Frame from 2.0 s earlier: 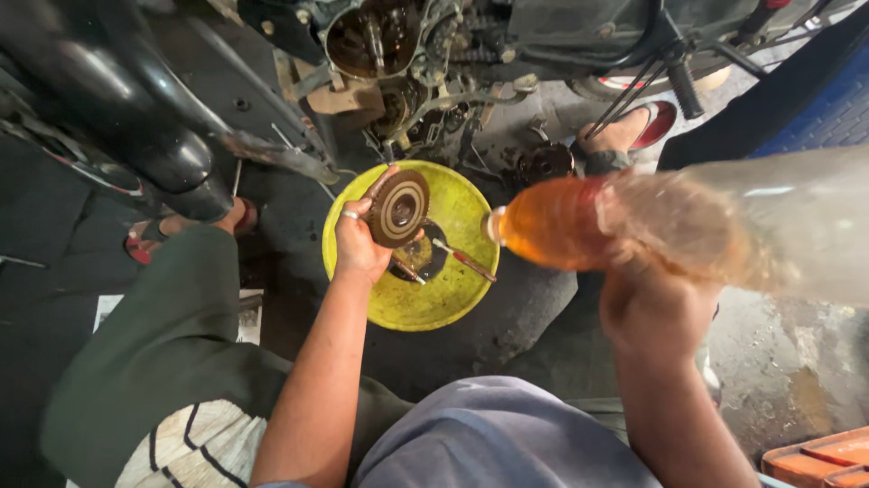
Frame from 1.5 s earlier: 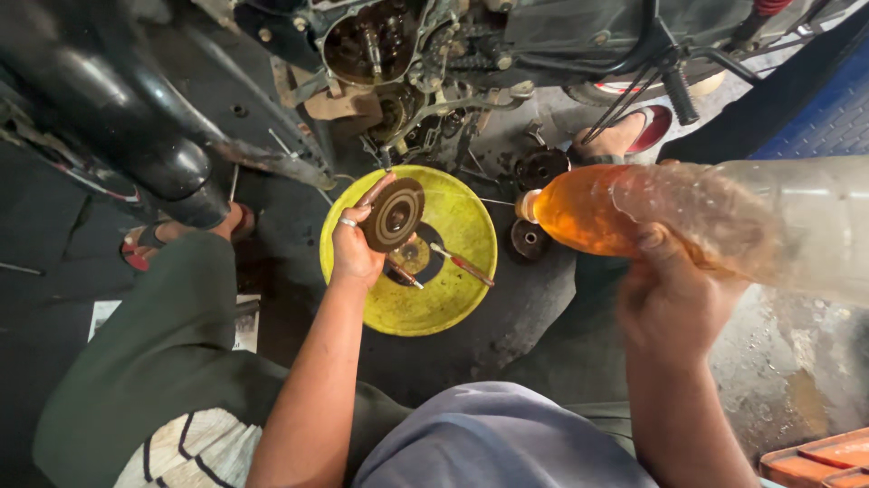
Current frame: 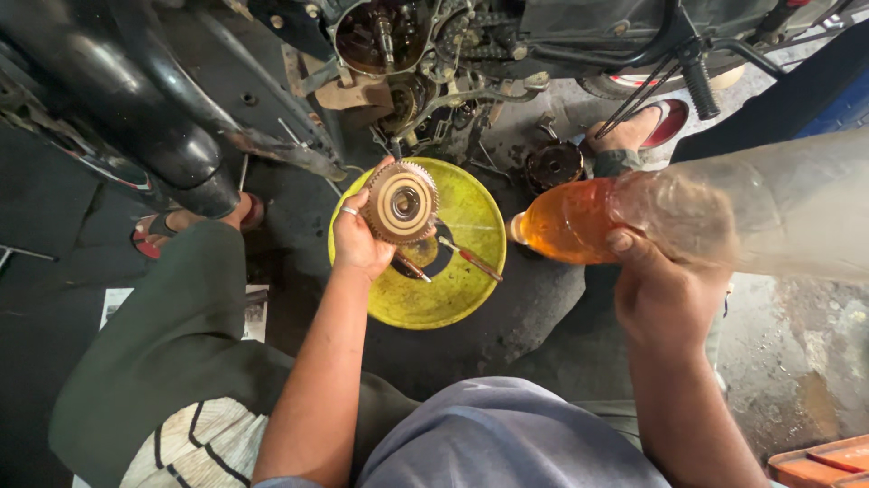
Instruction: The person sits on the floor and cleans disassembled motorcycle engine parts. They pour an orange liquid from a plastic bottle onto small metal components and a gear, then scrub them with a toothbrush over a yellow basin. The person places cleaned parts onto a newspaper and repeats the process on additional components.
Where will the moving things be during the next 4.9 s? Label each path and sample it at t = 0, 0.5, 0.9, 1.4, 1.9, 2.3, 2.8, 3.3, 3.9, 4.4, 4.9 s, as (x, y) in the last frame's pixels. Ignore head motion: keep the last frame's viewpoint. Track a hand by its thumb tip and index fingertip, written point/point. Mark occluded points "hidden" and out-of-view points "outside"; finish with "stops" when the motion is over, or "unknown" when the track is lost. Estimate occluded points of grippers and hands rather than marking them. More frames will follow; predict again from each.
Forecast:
round metal gear: (403, 203) (410, 212) (408, 208) (409, 216) (410, 214) (407, 218) (406, 215) (414, 218) (409, 215) (416, 235) (415, 217)
clear plastic bottle of orange liquid: (713, 213) (716, 231) (716, 230) (710, 223) (717, 226) (717, 234) (728, 217) (720, 224) (706, 220) (692, 215) (696, 191)
left hand: (363, 189)/(394, 165) (358, 183)/(403, 172) (397, 202)/(406, 164) (376, 212)/(409, 176) (370, 198)/(402, 173) (372, 201)/(396, 178) (377, 203)/(411, 175) (389, 209)/(422, 182) (386, 207)/(419, 181) (378, 204)/(414, 185) (390, 202)/(405, 166)
right hand: (616, 241)/(671, 201) (635, 248)/(688, 203) (618, 249)/(687, 199) (631, 246)/(675, 206) (642, 243)/(693, 199) (628, 247)/(678, 204) (651, 233)/(704, 193) (644, 238)/(702, 195) (639, 239)/(689, 193) (607, 231)/(664, 191) (631, 207)/(684, 172)

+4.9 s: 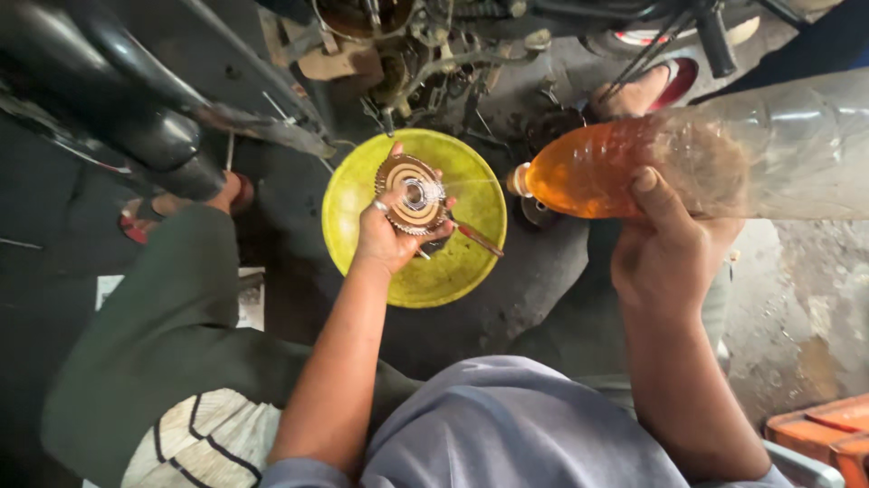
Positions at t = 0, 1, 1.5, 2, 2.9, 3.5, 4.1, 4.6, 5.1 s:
round metal gear: (410, 194) (419, 182) (416, 181) (406, 177) (398, 171) stops
clear plastic bottle of orange liquid: (713, 159) (731, 229) (750, 202) (747, 192) (711, 192) (717, 215) (725, 195) (753, 175) (715, 193)
left hand: (382, 179)/(397, 139) (369, 171)/(401, 165) (372, 171)/(383, 161) (362, 167)/(375, 159) (354, 167)/(372, 157) (363, 174)/(377, 159) (370, 173)/(382, 166) (366, 175)/(378, 163) (360, 169)/(375, 158)
right hand: (641, 178)/(700, 138) (624, 215)/(658, 177) (658, 208)/(723, 158) (669, 208)/(737, 149) (655, 212)/(722, 154) (625, 233)/(681, 173) (660, 210)/(726, 154) (679, 191)/(753, 143) (638, 220)/(699, 166)

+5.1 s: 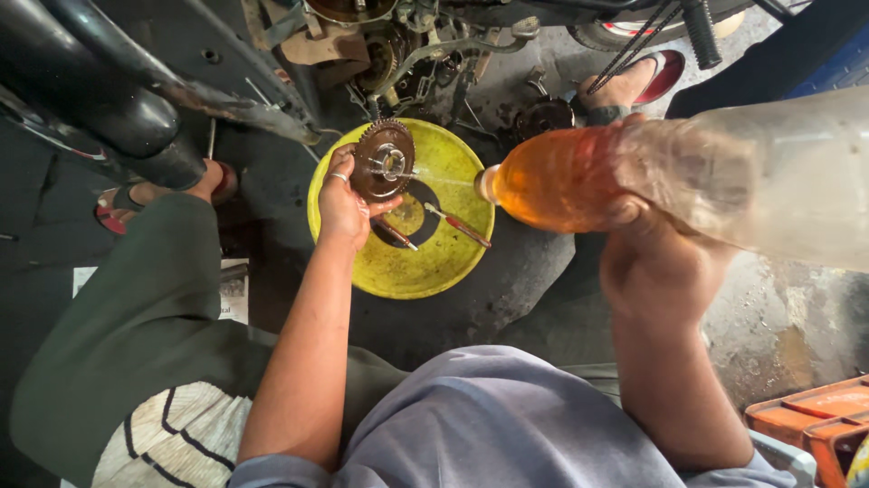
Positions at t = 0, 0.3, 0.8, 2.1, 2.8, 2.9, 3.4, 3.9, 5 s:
round metal gear: (384, 160) (381, 158) (383, 161) (392, 154) (391, 156) (391, 156) (394, 154) (411, 158) (424, 166)
clear plastic bottle of orange liquid: (699, 179) (693, 182) (693, 193) (694, 186) (690, 181) (690, 180) (710, 167) (676, 166) (703, 159)
left hand: (346, 157)/(361, 147) (342, 154)/(358, 141) (333, 157)/(360, 145) (371, 156)/(378, 152) (344, 151)/(362, 138) (341, 149)/(360, 136) (352, 148)/(369, 139) (393, 162)/(394, 152) (433, 208)/(414, 167)
right hand: (623, 206)/(684, 152) (607, 210)/(676, 156) (603, 212)/(661, 161) (606, 205)/(675, 157) (608, 206)/(681, 153) (607, 205)/(674, 154) (612, 189)/(685, 142) (575, 198)/(635, 157) (620, 182)/(687, 141)

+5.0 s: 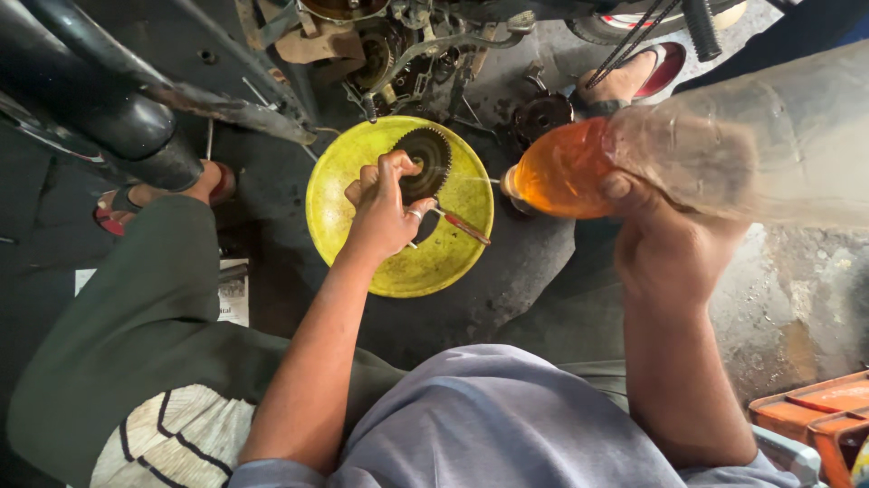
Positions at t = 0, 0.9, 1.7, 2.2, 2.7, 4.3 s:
round metal gear: (421, 164) (430, 161) (417, 167) (416, 181) (392, 200) (376, 182)
clear plastic bottle of orange liquid: (699, 155) (674, 139) (672, 166) (597, 144) (530, 259) (514, 240)
left hand: (430, 206)/(411, 166) (429, 198)/(405, 161) (386, 166)/(370, 150) (401, 181)/(378, 155) (378, 185)/(354, 168) (399, 189)/(368, 171)
right hand: (615, 179)/(683, 136) (581, 165)/(642, 127) (578, 182)/(629, 134) (592, 139)/(602, 120) (526, 245)/(521, 234) (590, 161)/(599, 155)

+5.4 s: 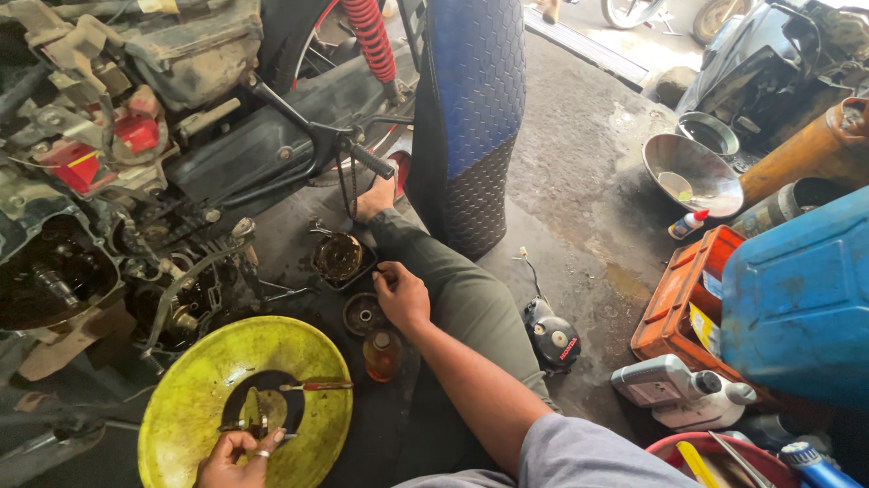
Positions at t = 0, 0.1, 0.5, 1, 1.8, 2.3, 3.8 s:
round metal gear: (255, 412) (253, 413) (258, 408) (262, 371) (271, 404) stops
left hand: (275, 431)/(254, 443) (274, 434)/(254, 446) (277, 425)/(256, 442) (281, 390)/(262, 398) (305, 424)/(284, 434) (312, 430)/(292, 440) (307, 433)/(293, 444)
right hand: (375, 273)/(380, 266) (375, 273)/(381, 267) (376, 266)/(380, 259) (327, 295)/(324, 285) stops

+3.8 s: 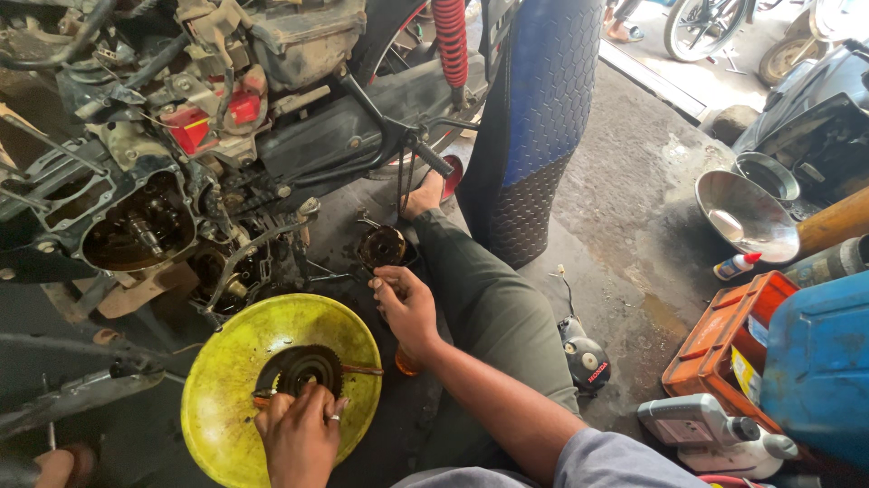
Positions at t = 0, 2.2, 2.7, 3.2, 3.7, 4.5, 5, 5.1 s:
round metal gear: (308, 378) hidden (195, 366) outside outside outside outside outside
right hand: (377, 282)/(374, 274) (407, 277)/(398, 271) (401, 283)/(398, 274) (413, 278)/(409, 268) (420, 293)/(414, 281) (455, 286)/(440, 278) (409, 275)/(406, 265) (409, 279)/(405, 266)

